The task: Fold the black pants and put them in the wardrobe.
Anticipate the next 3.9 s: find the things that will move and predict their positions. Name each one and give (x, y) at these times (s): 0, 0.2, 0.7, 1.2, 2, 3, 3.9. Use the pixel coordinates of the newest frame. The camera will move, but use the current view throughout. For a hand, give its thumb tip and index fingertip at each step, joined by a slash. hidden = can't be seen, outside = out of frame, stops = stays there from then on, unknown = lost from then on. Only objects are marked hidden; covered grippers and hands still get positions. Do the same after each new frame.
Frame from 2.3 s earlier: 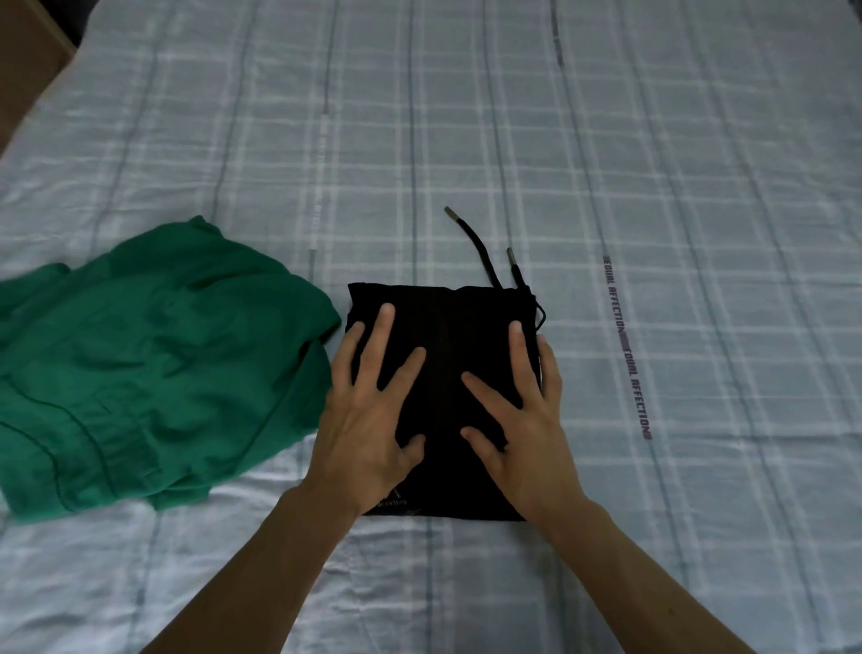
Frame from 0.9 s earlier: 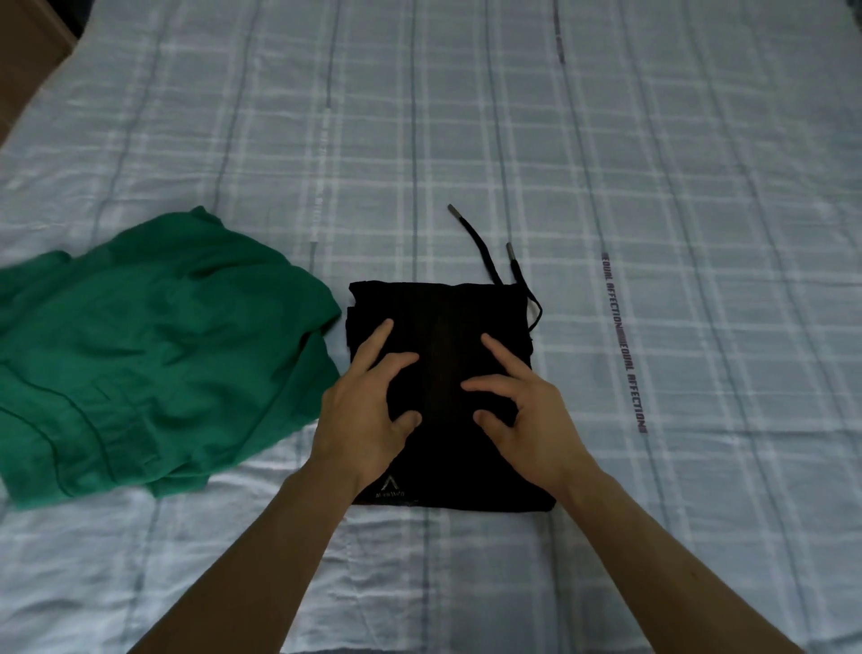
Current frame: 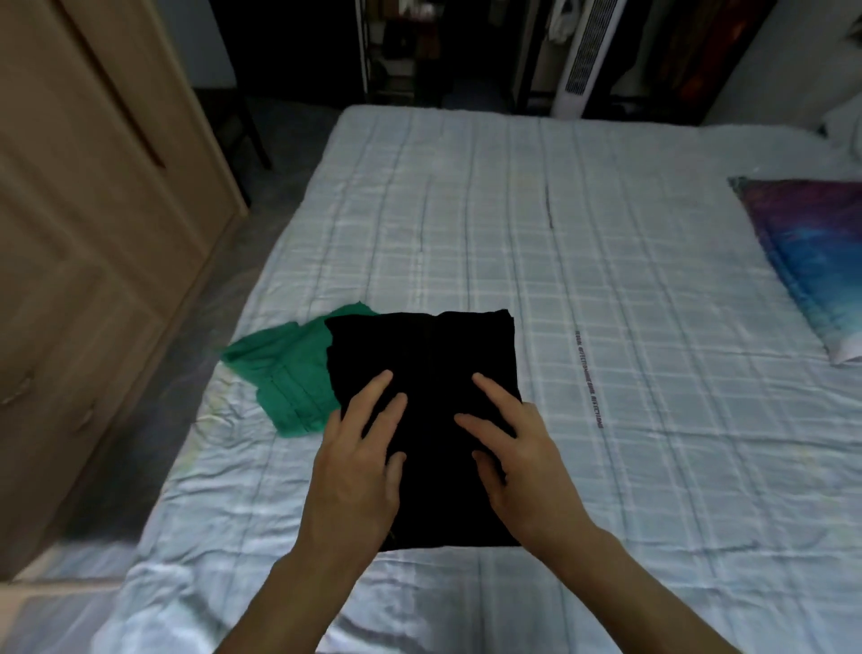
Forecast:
black drawstring pants: (431, 425) (360, 458) outside hidden hidden outside outside
left hand: (393, 464)/(403, 398) (313, 516)/(307, 438) outside unknown
right hand: (482, 454)/(457, 414) (427, 484)/(401, 429) outside unknown

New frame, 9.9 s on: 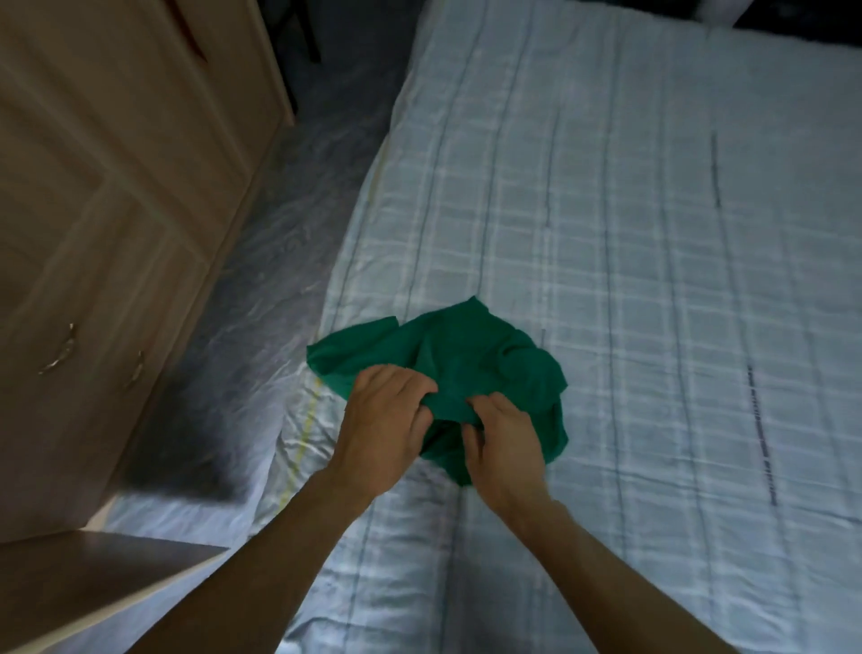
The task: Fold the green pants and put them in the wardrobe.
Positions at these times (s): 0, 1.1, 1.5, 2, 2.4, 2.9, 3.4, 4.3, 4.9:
green pants: (451, 378) outside outside outside hidden hidden hidden outside (645, 369)
left hand: (420, 404)/(429, 400) (479, 466)/(490, 466) (815, 398)/(792, 358) unknown

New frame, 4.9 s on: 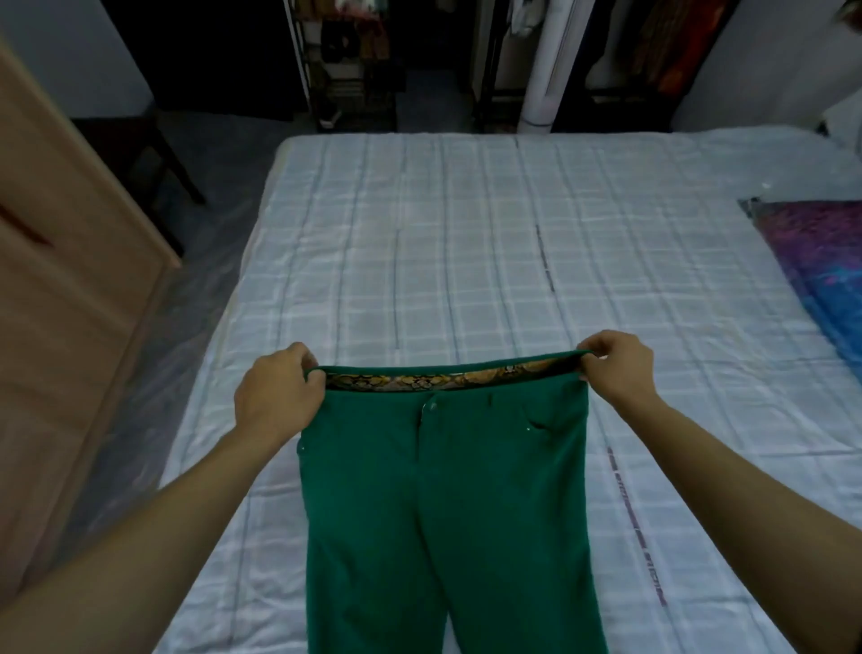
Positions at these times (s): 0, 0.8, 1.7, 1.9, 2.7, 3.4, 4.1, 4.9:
green pants: (447, 533) (435, 478) (480, 484) (462, 474) (383, 496) (398, 572) (386, 620) (370, 630)
left hand: (311, 368)/(313, 370) (393, 407)/(389, 378) (510, 376)/(517, 375) (484, 369)/(491, 373) (364, 402)/(364, 379) (428, 610)/(427, 561) outside outside
right hand: (588, 360)/(577, 354) (476, 411)/(485, 379) (530, 416)/(540, 418) (511, 418)/(516, 421) (374, 427)/(386, 397) (446, 597)/(458, 559) outside outside

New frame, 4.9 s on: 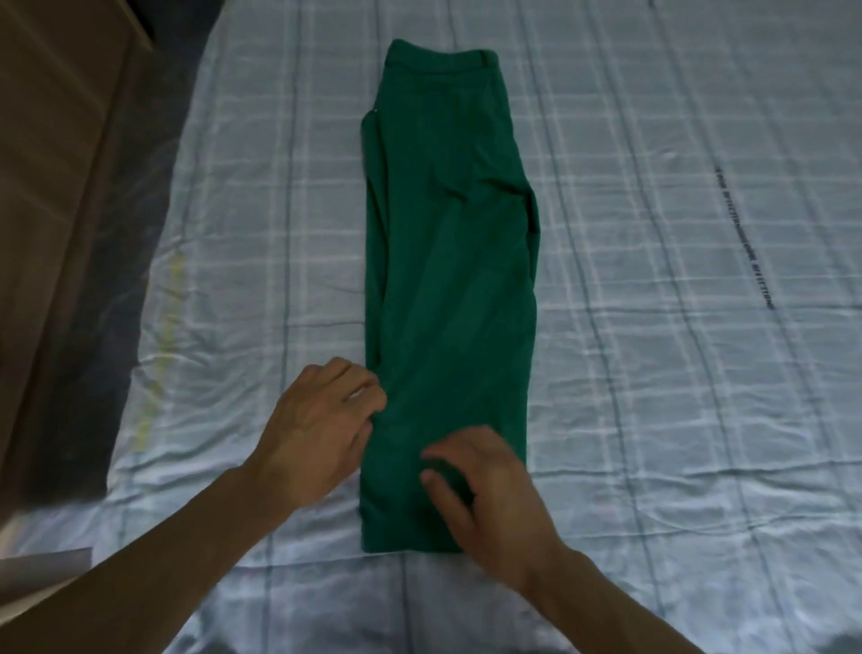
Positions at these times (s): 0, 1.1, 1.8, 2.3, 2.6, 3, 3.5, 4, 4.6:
green pants: (451, 303) (448, 303) (470, 292) hidden hidden hidden hidden hidden (752, 600)
left hand: (360, 415)/(377, 407) (367, 500)/(400, 479) (381, 507)/(420, 484) unknown
right hand: (426, 472)/(425, 455) (483, 530)/(469, 471) (544, 505)/(537, 479) unknown

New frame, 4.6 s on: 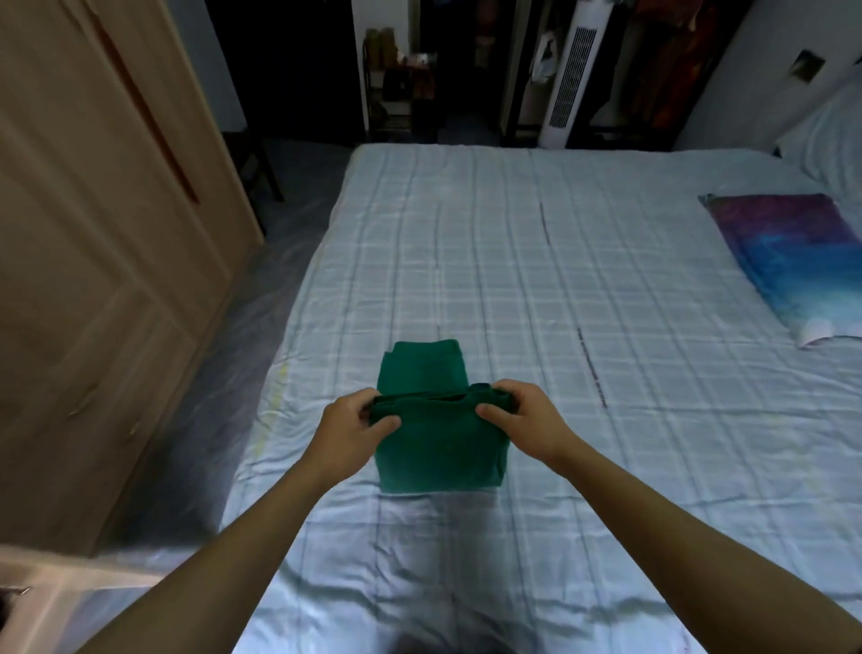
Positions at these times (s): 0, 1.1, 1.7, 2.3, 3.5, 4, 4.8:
green pants: (438, 432) (428, 422) (428, 422) (426, 413) (418, 373) stops
left hand: (395, 421)/(392, 419) (409, 384)/(406, 360) (419, 482)/(411, 451) (401, 484)/(404, 466) (413, 368)/(409, 355) (419, 375)/(410, 358) (386, 393)/(399, 381)
right hand: (478, 407)/(477, 405) (431, 382)/(436, 359) (449, 470)/(450, 440) (476, 472)/(464, 452) (419, 365)/(424, 348) (423, 374)/(426, 353) (442, 378)/(434, 371)

